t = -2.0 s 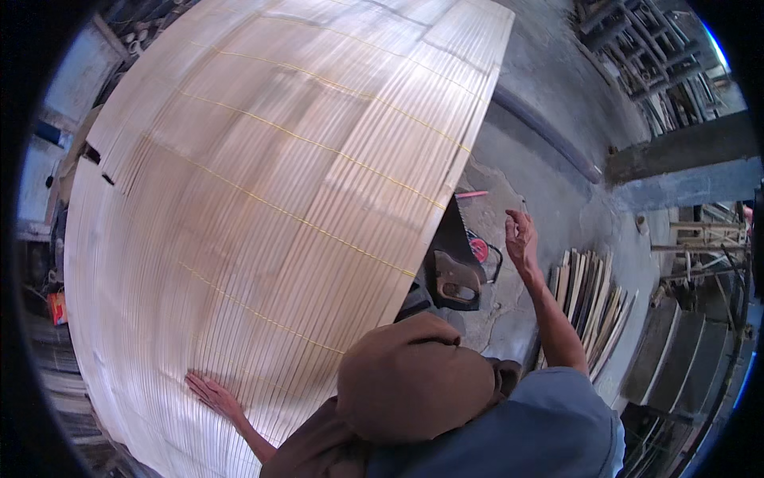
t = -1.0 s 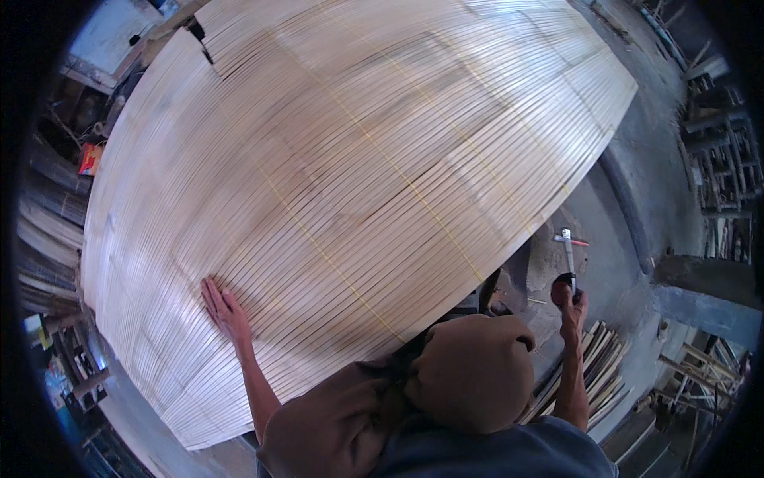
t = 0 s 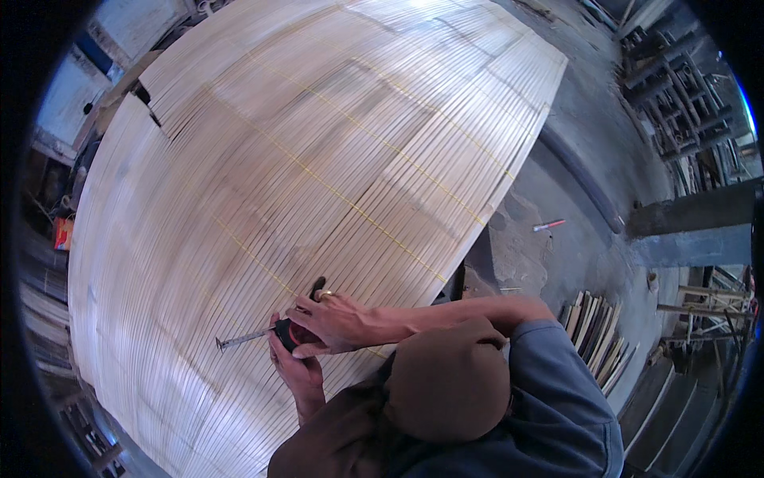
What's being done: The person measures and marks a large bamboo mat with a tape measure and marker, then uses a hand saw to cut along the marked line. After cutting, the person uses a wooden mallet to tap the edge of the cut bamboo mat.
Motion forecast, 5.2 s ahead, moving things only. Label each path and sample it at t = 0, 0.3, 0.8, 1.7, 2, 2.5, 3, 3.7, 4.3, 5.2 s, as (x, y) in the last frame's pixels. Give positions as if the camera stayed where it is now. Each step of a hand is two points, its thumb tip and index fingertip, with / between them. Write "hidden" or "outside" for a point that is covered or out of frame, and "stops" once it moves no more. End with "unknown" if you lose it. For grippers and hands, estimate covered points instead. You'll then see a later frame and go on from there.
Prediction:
red and black tape measure: (296, 335) (299, 328) (353, 285) (343, 242) (376, 202) (234, 231) (205, 243) (228, 146) (253, 149) (273, 136)
left hand: (284, 333)/(279, 315) (274, 326)/(281, 310) (227, 348)/(232, 334) (226, 363)/(231, 350) (163, 384)/(166, 374) (153, 385)/(154, 380) (156, 377)/(157, 370) (149, 343)/(151, 338) (219, 201)/(210, 196) (223, 187)/(211, 175)
right hand: (302, 353)/(296, 315) (303, 348)/(283, 311) (358, 305)/(329, 275) (357, 243)/(343, 230) (419, 157)/(405, 150) (235, 227)/(241, 219) (191, 258)/(202, 248) (228, 158)/(226, 154) (249, 158)/(247, 155) (384, 150)/(370, 131)

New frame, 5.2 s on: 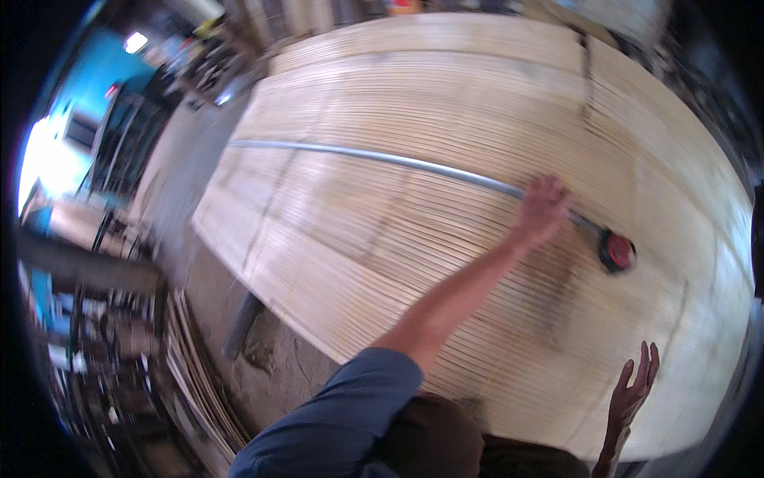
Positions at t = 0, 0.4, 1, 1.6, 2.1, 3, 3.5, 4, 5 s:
red and black tape measure: (616, 251) (570, 211) (581, 227) (600, 247) (604, 253) (605, 254) (604, 254) (606, 254) (589, 319)
red marker pen with clear cap: hidden outside (598, 440) (619, 360) (589, 254) (586, 254) (584, 253) (585, 254) (610, 339)
left hand: (554, 210)/(559, 191) (516, 182)/(526, 166) (517, 190)/(527, 174) (544, 211)/(553, 191) (546, 216)/(555, 196) (545, 216)/(555, 196) (544, 215)/(554, 196) (546, 215)/(555, 195) (446, 239)/(416, 217)
right hand: (629, 363)/(641, 344) outside outside/(563, 477) (620, 349)/(615, 340) (569, 230)/(570, 226) (562, 231)/(566, 230) (563, 228)/(566, 230) (564, 229)/(566, 229) (591, 327)/(591, 295)

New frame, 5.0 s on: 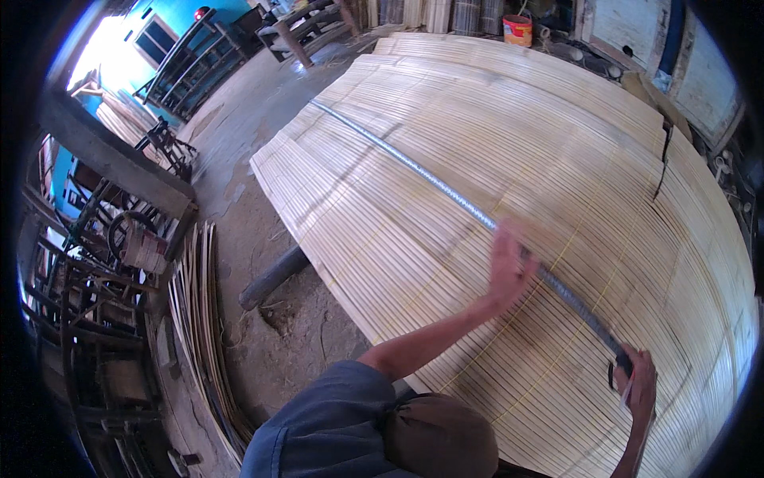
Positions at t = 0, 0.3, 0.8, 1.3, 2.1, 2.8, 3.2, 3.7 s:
red and black tape measure: (625, 364) (574, 411) (545, 451) (547, 437) (551, 429) (584, 406) (592, 394) (581, 398)
red marker pen with clear cap: (627, 392) (586, 433) (558, 468) (543, 459) (555, 453) (592, 431) (593, 418) (575, 417)
left hand: (531, 257)/(515, 227) (396, 221)/(404, 223) (369, 270)/(375, 271) (411, 305)/(406, 308) (473, 355)/(462, 347) (513, 339)/(501, 329) (521, 331)/(516, 321) (548, 361)/(548, 349)
right hand: (619, 375)/(627, 347) (568, 418)/(571, 398) (545, 453)/(547, 437) (532, 449)/(545, 424) (539, 440)/(548, 415) (578, 418)/(585, 394) (581, 405)/(592, 380) (567, 406)/(581, 382)

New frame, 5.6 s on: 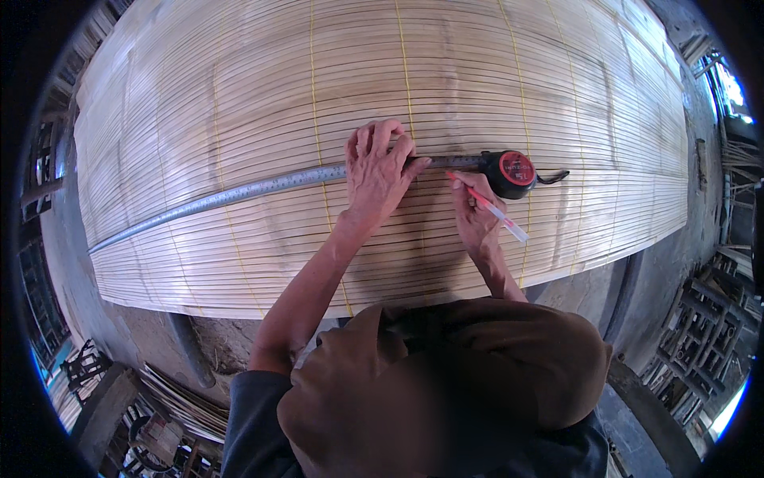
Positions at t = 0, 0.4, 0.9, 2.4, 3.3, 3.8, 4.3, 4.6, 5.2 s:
red and black tape measure: (511, 172) (511, 168) (511, 168) (495, 169) (488, 239) (485, 259) (496, 313) (499, 298) (486, 279)
red marker pen with clear cap: (487, 206) (486, 201) (483, 201) (507, 205) (510, 231) (512, 244) (517, 311) (509, 313) (487, 301)
left hand: (426, 165)/(409, 153) (425, 160)/(408, 149) (425, 161)/(407, 148) (422, 159)/(405, 150) (405, 246)/(392, 232) (446, 418)/(456, 394) (386, 305)/(379, 296) (418, 295)/(410, 284) (429, 275)/(421, 271)
right hand: (455, 183)/(458, 175) (453, 181)/(456, 172) (453, 181)/(454, 172) (481, 182)/(487, 146) (483, 233)/(472, 223) (488, 254)/(478, 245) (496, 309)/(490, 294) (488, 300)/(481, 282) (477, 288)/(475, 270)

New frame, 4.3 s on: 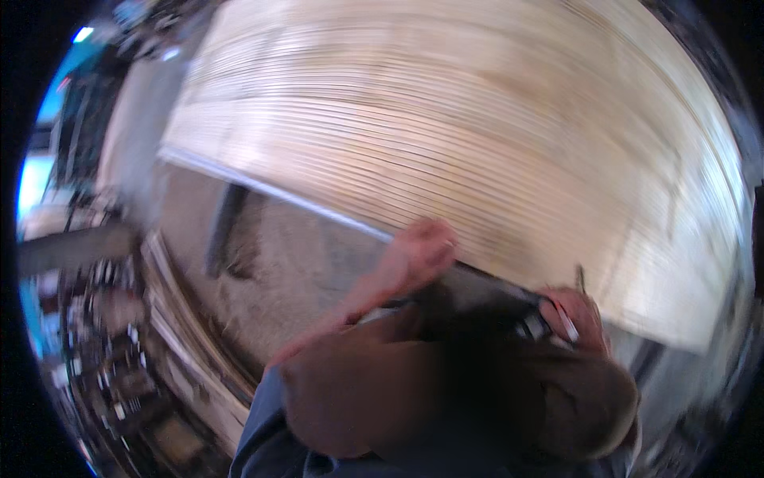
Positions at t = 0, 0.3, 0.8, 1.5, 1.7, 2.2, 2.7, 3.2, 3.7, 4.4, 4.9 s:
red and black tape measure: (552, 308) (553, 304) (546, 285) (551, 293) (549, 288) (547, 287) (550, 287) (551, 287) (549, 288) (537, 281) (543, 282)
red marker pen with clear cap: (566, 320) (551, 328) (537, 306) (524, 322) (523, 313) (519, 311) (522, 311) (522, 311) (521, 314) (531, 308) (565, 302)
left hand: (458, 257)/(456, 245) (484, 270)/(483, 255) (497, 261)/(493, 253) (498, 260)/(494, 250) (498, 262)/(493, 251) (497, 260)/(492, 251) (498, 260)/(493, 250) (499, 259)/(493, 251) (498, 261)/(493, 251) (499, 260)/(493, 252) (512, 259)/(506, 248)
right hand: (549, 311)/(546, 297) (540, 306)/(540, 287) (535, 290)/(541, 270) (515, 300)/(516, 293) (516, 294)/(518, 282) (512, 290)/(515, 280) (513, 288)/(516, 282) (517, 288)/(516, 279) (514, 289)/(514, 285) (529, 289)/(534, 274) (541, 292)/(547, 264)

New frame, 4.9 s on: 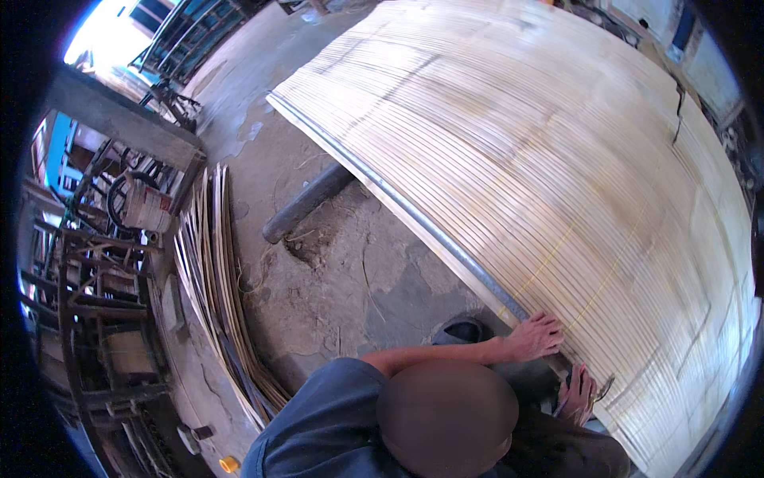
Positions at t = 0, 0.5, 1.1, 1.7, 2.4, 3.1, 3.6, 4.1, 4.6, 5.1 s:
red and black tape measure: (571, 380) (593, 397) (597, 390) (603, 425) (566, 471) (560, 476) stops
red marker pen with clear cap: (578, 404) (594, 409) (569, 402) (573, 444) (559, 473) (588, 449) hidden hidden hidden hidden
hand saw with wooden handle: hidden hidden hidden hidden (545, 428) (512, 477) outside (701, 285) (668, 227) (670, 219)
left hand: (556, 352)/(555, 341) (386, 182)/(395, 184) (417, 148)/(436, 149) (532, 344)/(537, 340) (590, 235)/(587, 229) (638, 173)/(639, 153) (641, 178)/(642, 156) (641, 179)/(640, 159) (653, 166)/(656, 148) (654, 163)/(656, 147)
right hand: (565, 388)/(580, 366) (581, 394)/(585, 378) (567, 388)/(580, 370) (592, 423)/(609, 414) (543, 473)/(568, 469) (545, 453)/(554, 457) outside (710, 337)/(699, 332) (679, 251)/(683, 248) (683, 233)/(686, 232)

